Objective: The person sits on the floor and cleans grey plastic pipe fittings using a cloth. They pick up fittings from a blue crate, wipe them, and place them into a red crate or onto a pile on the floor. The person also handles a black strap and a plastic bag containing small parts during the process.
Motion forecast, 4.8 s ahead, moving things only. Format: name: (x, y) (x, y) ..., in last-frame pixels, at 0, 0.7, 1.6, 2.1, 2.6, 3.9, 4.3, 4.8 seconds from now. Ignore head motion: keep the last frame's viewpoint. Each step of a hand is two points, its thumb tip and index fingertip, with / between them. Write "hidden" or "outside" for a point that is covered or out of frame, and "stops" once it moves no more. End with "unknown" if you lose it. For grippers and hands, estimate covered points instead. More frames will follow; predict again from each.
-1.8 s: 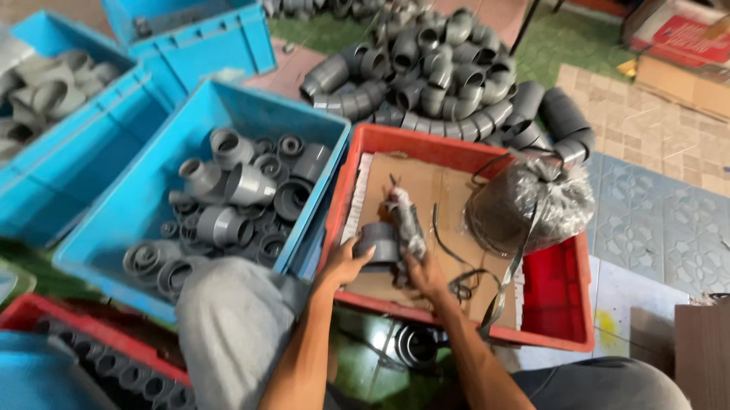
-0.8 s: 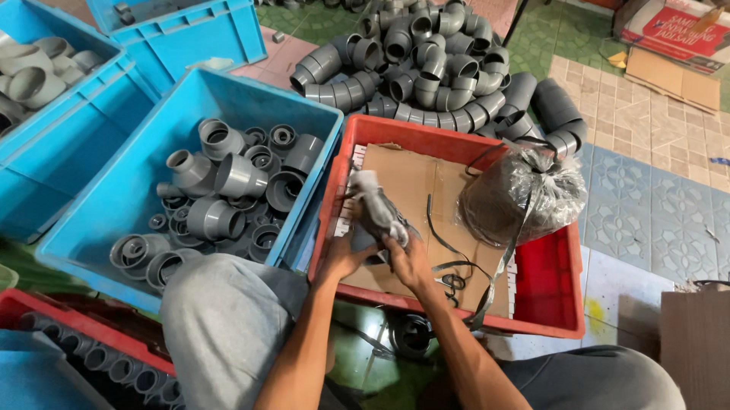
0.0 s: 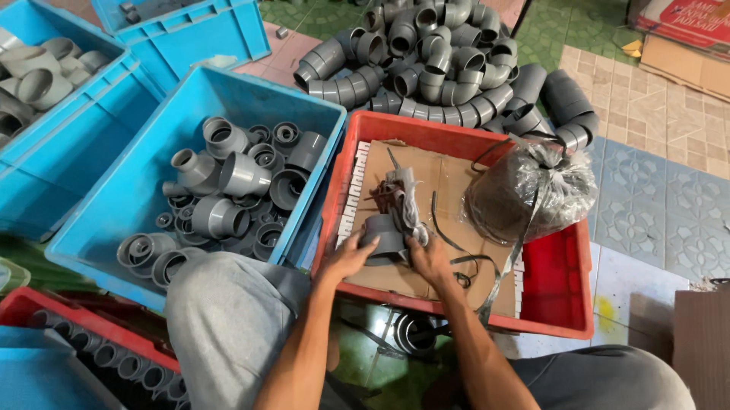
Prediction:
grey patterned cloth: (404, 205) (392, 205) (410, 206) (386, 210) (392, 214) (401, 212) (390, 210) (396, 212)
left hand: (381, 236)/(372, 235) (373, 244)/(365, 233) (415, 231)/(382, 234) (389, 236)/(365, 251) (405, 243)/(379, 240) (405, 241)/(370, 236) (386, 239)/(367, 235) (384, 240)/(364, 240)
right hand: (409, 235)/(412, 239) (395, 236)/(398, 236) (408, 241)/(433, 223) (408, 243)/(396, 222) (409, 243)/(401, 228) (415, 243)/(404, 245) (410, 245)/(402, 224) (409, 247)/(408, 257)

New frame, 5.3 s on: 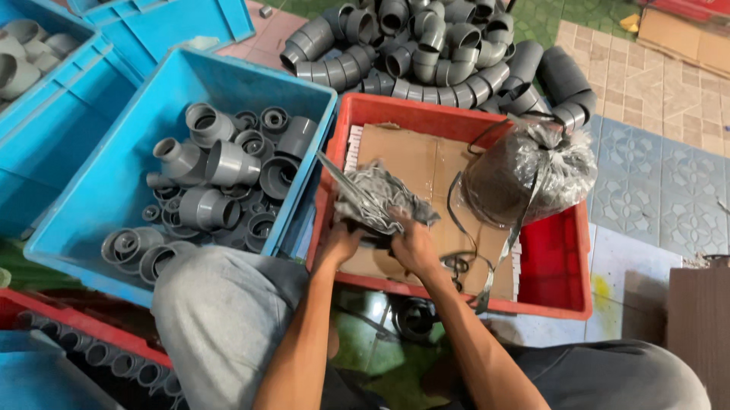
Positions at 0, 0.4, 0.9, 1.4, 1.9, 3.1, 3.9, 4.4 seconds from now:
grey plastic pipe reducer fitting: (367, 233) (362, 225) (369, 226) (378, 227) (381, 233) (378, 229) (394, 235) (388, 235)
grey patterned cloth: (380, 197) (383, 206) (386, 206) (403, 202) (434, 208) (427, 219) stops
black strap: (464, 230) (464, 230) (464, 230) (464, 230) (464, 230) (495, 236) (493, 238) (491, 245)
left hand: (365, 227)/(353, 228) (371, 227)/(350, 231) (383, 232)/(353, 231) (408, 240)/(363, 210) (381, 223)/(352, 231) (367, 258)/(375, 205) (381, 265)/(390, 214) (355, 235)/(366, 211)
right hand: (396, 236)/(386, 214) (391, 238)/(388, 219) (400, 238)/(394, 212) (405, 241)/(395, 210) (406, 245)/(420, 226) (437, 263)/(442, 251) (429, 262)/(433, 258) (424, 231)/(421, 230)

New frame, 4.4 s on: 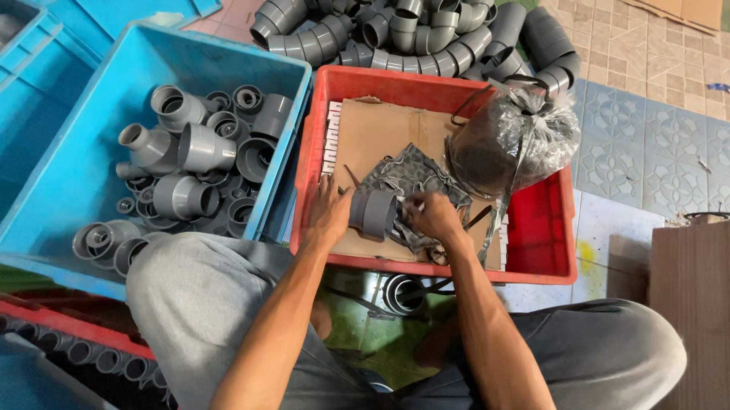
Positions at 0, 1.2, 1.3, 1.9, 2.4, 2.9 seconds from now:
grey plastic pipe reducer fitting: (374, 213) (416, 252) (421, 267) (368, 297) (377, 299) (406, 302)
black strap: (477, 216) (380, 219) (381, 227) (397, 218) (378, 230) (393, 212)
left hand: (340, 215)/(350, 190) (357, 212)/(343, 209) (354, 213)/(342, 210) (363, 191)/(358, 188) (374, 167)/(381, 181) (403, 242)/(402, 232)
right hand: (410, 207)/(406, 206) (428, 210)/(404, 219) (416, 228)/(400, 232) (436, 165)/(428, 169) (383, 262)/(384, 263) (394, 193)/(397, 211)

